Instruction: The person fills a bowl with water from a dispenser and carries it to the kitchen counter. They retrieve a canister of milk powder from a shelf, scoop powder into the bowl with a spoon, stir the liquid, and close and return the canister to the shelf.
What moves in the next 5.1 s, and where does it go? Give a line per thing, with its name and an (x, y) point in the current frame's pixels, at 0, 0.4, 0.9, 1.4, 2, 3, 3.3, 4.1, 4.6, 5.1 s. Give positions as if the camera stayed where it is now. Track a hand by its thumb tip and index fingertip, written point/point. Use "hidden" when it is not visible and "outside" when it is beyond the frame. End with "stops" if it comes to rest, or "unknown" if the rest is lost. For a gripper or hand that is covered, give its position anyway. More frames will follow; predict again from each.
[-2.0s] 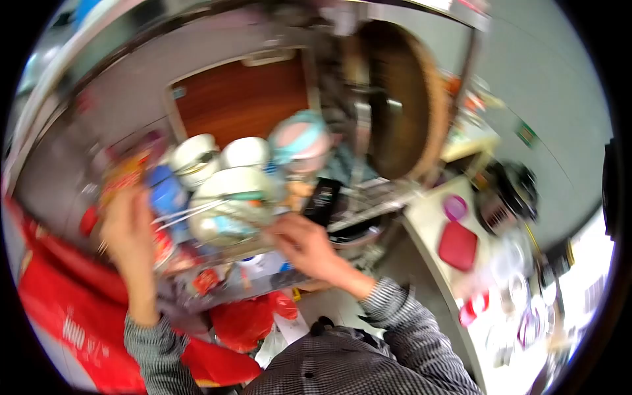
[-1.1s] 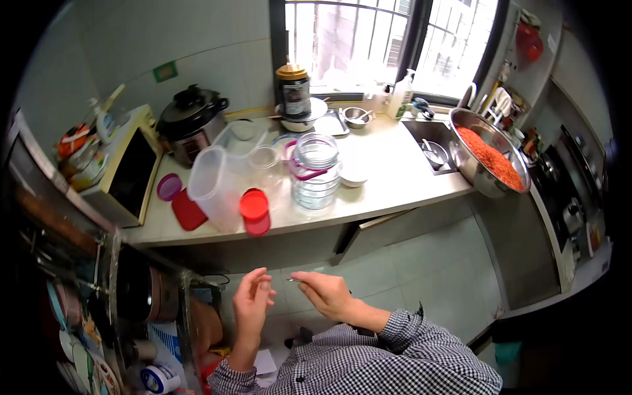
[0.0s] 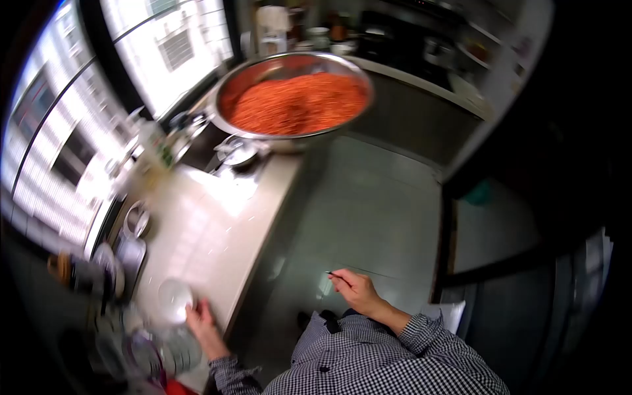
white ceramic bowl: (176, 299) (311, 231) (491, 169) (535, 167) (569, 210) (590, 276) hidden hidden hidden hidden
long-handled metal spoon: (333, 275) (448, 235) (512, 204) (535, 194) (557, 206) (580, 280) hidden hidden hidden hidden
left hand: (197, 303)/(194, 300) (299, 256)/(297, 249) (475, 174)/(468, 175) (522, 166)/(519, 176) (560, 208)/(557, 218) (580, 280)/(576, 286) unknown
right hand: (334, 279)/(331, 276) (446, 235)/(443, 238) (512, 201)/(510, 202) (537, 196)/(535, 195) (554, 227)/(553, 226) (568, 298)/(564, 303) (554, 340)/(549, 353) unknown

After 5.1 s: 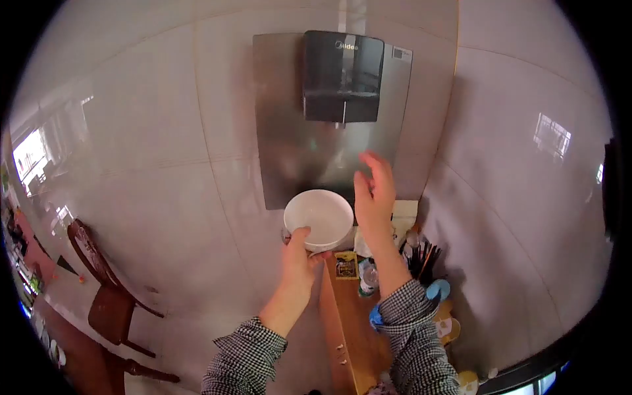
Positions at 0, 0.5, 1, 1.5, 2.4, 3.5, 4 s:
white ceramic bowl: (318, 220) (323, 203) (323, 201) (330, 201) stops
long-handled metal spoon: (285, 236) (297, 208) (297, 206) (307, 210) (306, 208) (299, 216) (266, 269)
left hand: (307, 228)/(307, 223) (311, 200)/(315, 202) (308, 201)/(314, 202) (317, 208)/(319, 204) (314, 202)/(325, 206) (303, 213)/(310, 216) (258, 262)/(265, 261)
right hand: (361, 175)/(364, 154) (362, 120)/(349, 90) (367, 94)/(348, 63) (372, 142)/(366, 117) (339, 116)/(349, 91) (327, 226)/(350, 208) (327, 225)/(349, 207)

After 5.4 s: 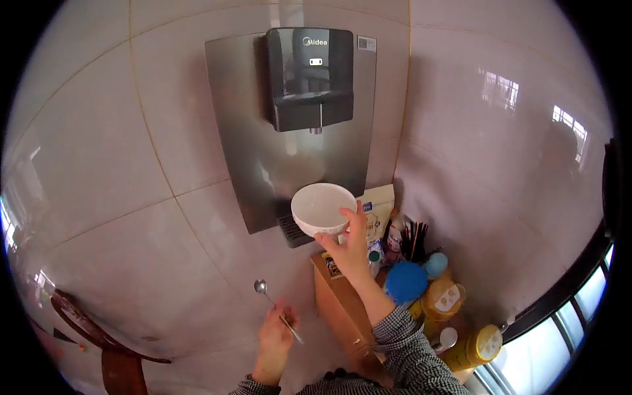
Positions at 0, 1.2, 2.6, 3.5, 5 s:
long-handled metal spoon: (278, 310) (298, 227) (356, 201) (396, 212) (370, 245)
left hand: (274, 305)/(282, 300) (301, 224)/(306, 210) (313, 218)/(292, 214) stops
right hand: (320, 236)/(344, 209) (328, 249)/(333, 243) (359, 236)/(357, 236) (391, 245)/(394, 236) (370, 237)/(360, 223)

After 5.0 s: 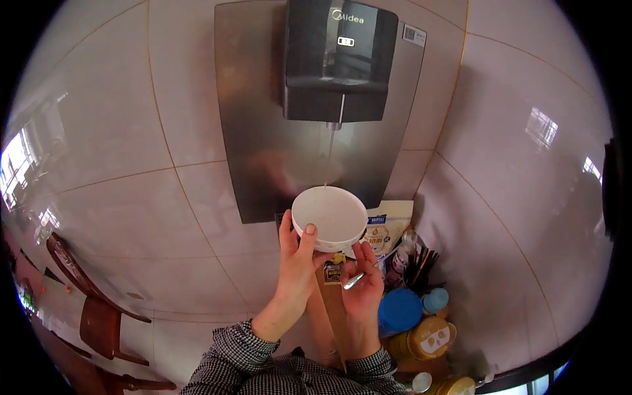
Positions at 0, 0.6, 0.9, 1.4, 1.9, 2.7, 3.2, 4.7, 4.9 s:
white ceramic bowl: (329, 218) (330, 218) (329, 218) (330, 219) (329, 219) (335, 196) (331, 204) (336, 219) (338, 220)
long-handled metal spoon: (369, 270) (373, 262) (373, 262) (373, 261) (372, 262) (390, 248) (390, 251) (372, 260) (373, 259)
left hand: (311, 226)/(293, 214) (309, 227)/(292, 215) (310, 226)/(293, 215) (311, 226)/(293, 214) (310, 227)/(291, 215) (312, 194)/(301, 184) (311, 205)/(309, 194) (316, 219)/(306, 214) (317, 221)/(310, 215)
right hand: (371, 261)/(365, 242) (365, 262)/(358, 239) (365, 260)/(357, 238) (364, 261)/(355, 238) (363, 260)/(356, 238) (377, 249)/(367, 221) (374, 252)/(366, 228) (354, 265)/(353, 242) (353, 266)/(354, 242)

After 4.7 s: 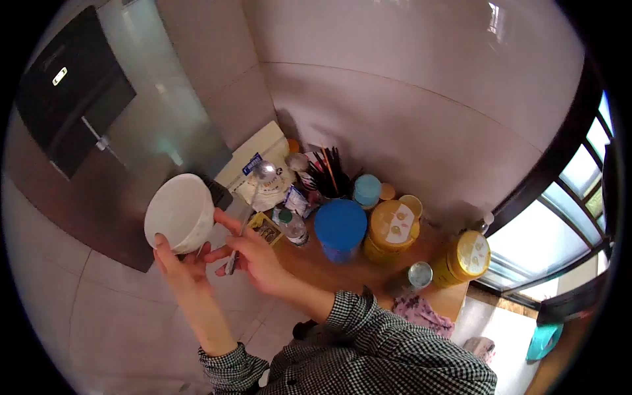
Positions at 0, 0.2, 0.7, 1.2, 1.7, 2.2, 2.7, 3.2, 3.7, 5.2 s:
white ceramic bowl: (180, 213) (181, 213) (179, 213) (174, 218) (173, 220) (173, 219) (173, 221) stops
right hand: (229, 238)/(218, 215) (229, 240)/(219, 215) (228, 240)/(219, 216) (229, 238)/(221, 215) (230, 239)/(218, 217) (229, 239)/(218, 215) (227, 242)/(217, 217) (226, 243)/(216, 218) (228, 243)/(221, 221) (254, 239)/(250, 230)

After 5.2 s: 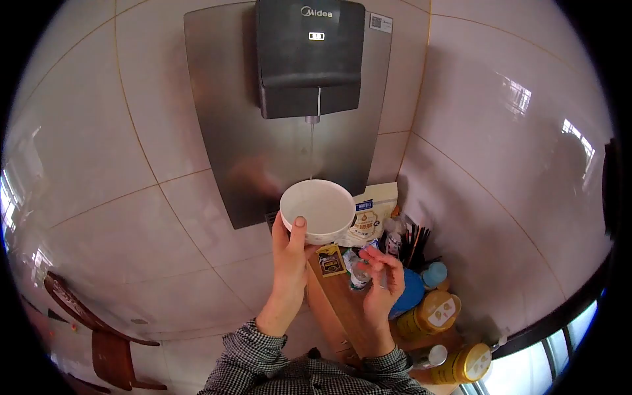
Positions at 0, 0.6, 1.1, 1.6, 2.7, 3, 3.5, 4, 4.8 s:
long-handled metal spoon: (379, 255) (385, 250) (365, 242) (360, 236) (353, 249) (353, 250) (353, 250) (353, 251) hidden
right hand: (380, 263)/(377, 255) (394, 266)/(386, 256) (376, 269)/(370, 243) (367, 263)/(361, 236) (348, 263)/(352, 235) stops

